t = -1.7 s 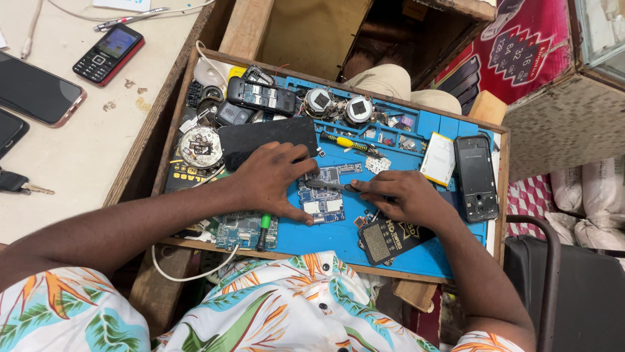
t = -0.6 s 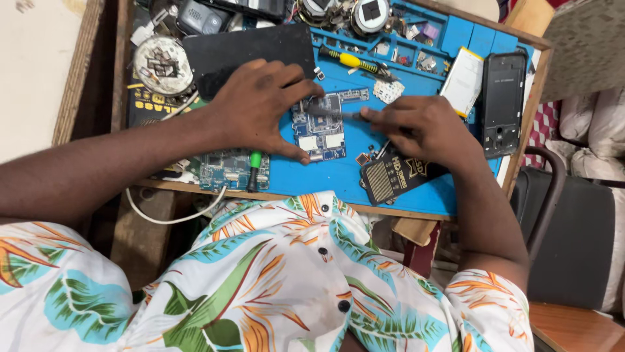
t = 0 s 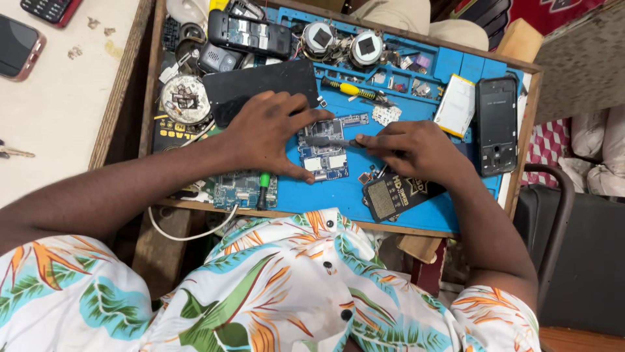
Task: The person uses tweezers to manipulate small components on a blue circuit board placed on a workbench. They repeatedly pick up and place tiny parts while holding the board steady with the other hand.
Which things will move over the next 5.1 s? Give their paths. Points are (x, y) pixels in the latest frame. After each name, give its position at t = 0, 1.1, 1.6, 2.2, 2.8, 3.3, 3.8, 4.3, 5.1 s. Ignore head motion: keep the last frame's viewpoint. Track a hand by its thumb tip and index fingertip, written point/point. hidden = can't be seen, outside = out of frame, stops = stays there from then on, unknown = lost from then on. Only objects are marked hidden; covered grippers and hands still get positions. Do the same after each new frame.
dark grey cleaning brush: (355, 143) (357, 168) (356, 164) (372, 138) (383, 134) (382, 141) (404, 129) (407, 125) (387, 128)
left hand: (307, 188)/(325, 118) (309, 191)/(322, 132) (305, 194)/(325, 124) stops
right hand: (382, 159)/(357, 143) (387, 175)/(366, 165) (382, 173)/(368, 161) (394, 154)/(370, 131) (399, 149)/(388, 137) (407, 152)/(392, 137) (419, 141)/(410, 127) (422, 135)/(413, 122) (404, 136)/(388, 126)

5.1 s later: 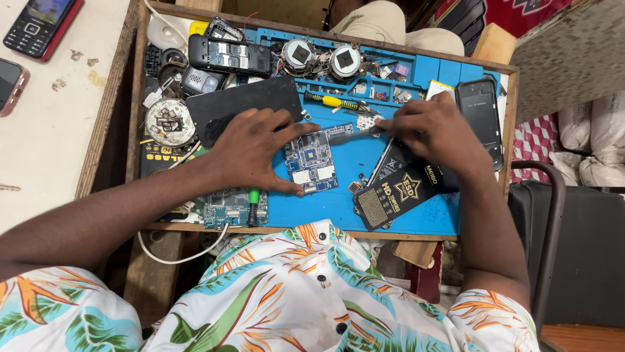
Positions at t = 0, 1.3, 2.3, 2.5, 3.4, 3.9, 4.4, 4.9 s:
dark grey cleaning brush: (377, 129) (348, 144) (333, 152) (341, 146) (338, 149) (336, 150) (343, 166) (347, 177)
right hand: (394, 136)/(377, 127) (375, 155)/(348, 140) (363, 169)/(332, 151) (367, 160)/(339, 144) (367, 166)/(338, 147) (368, 166)/(336, 148) (364, 175)/(342, 163) (372, 185)/(358, 175)

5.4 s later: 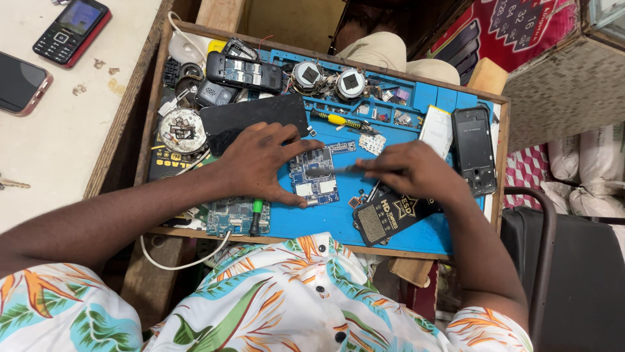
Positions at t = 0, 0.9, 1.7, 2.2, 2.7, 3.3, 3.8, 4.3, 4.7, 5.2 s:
dark grey cleaning brush: (353, 169) (359, 164) (347, 169) (344, 167) (334, 178) (342, 163) (333, 164) (333, 170) (337, 169) (327, 178)
right hand: (374, 181)/(360, 166) (372, 175)/(361, 163) (370, 181)/(352, 166) (362, 181)/(347, 165) (353, 190)/(335, 174) (363, 178)/(345, 160) (357, 179)/(337, 163) (360, 185)/(337, 167) (356, 184)/(334, 167) (357, 190)/(331, 173)

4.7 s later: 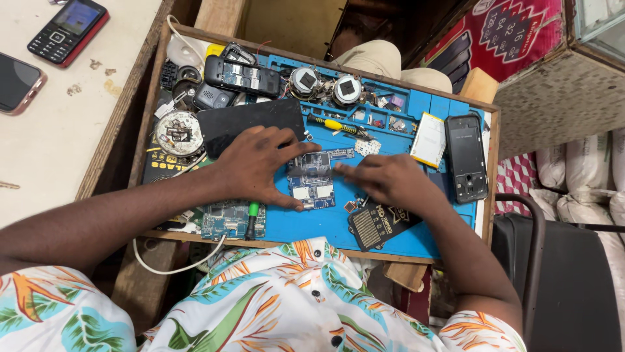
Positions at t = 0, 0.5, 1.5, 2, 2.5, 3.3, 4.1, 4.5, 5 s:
dark grey cleaning brush: (334, 172) (324, 181) (327, 183) (347, 160) (350, 186) (352, 164) (355, 168) (376, 153) (381, 154)
right hand: (353, 187)/(331, 170) (354, 194)/(329, 176) (357, 195)/(332, 182) (364, 177)/(346, 160) (383, 190)/(359, 177) (379, 173)/(361, 164) (384, 177)/(366, 164) (395, 165)/(382, 150) (404, 164)/(395, 154)

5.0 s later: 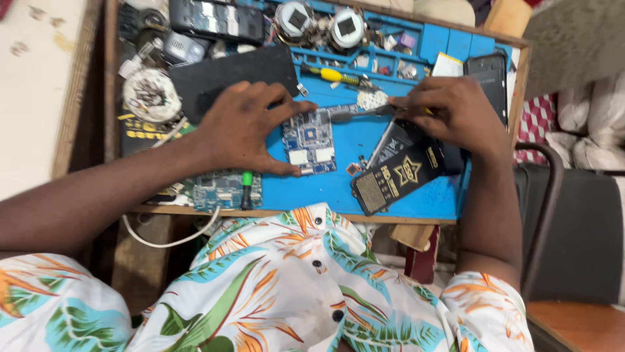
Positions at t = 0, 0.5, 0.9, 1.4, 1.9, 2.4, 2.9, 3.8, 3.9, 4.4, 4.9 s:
dark grey cleaning brush: (385, 110) (375, 112) (374, 108) (393, 107) (383, 106) (353, 143) (362, 122) (339, 137) (347, 117) (323, 144) (338, 115)
right hand: (411, 123)/(401, 111) (397, 123)/(384, 107) (397, 120)/(383, 101) (409, 119)/(395, 100) (401, 121)/(384, 100) (382, 149)/(362, 136) (389, 136)/(374, 123) (361, 148)/(344, 132) (366, 135)/(353, 117) (352, 154)/(328, 136) (352, 134)/(339, 115)

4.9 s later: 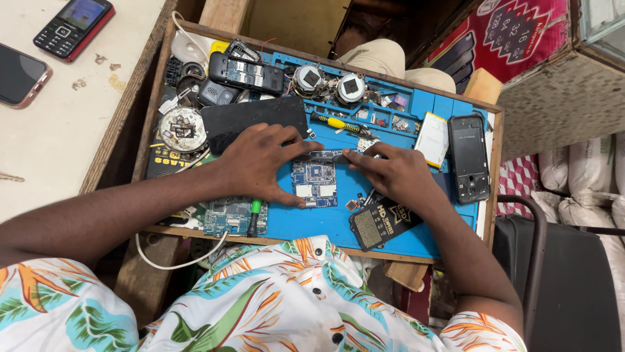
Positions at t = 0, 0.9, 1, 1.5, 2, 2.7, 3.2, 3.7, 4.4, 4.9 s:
dark grey cleaning brush: (344, 158) (334, 175) (332, 187) (340, 161) (344, 165) (348, 160) (346, 173) (354, 182) (366, 165) (349, 187)
right hand: (356, 175)/(344, 159) (358, 188)/(340, 175) (355, 197)/(338, 182) (354, 180)/(341, 161) (357, 180)/(342, 162) (361, 175)/(350, 159) (361, 187)/(345, 174) (368, 191)/(360, 181) (376, 179)/(369, 170) (367, 195)/(354, 182)

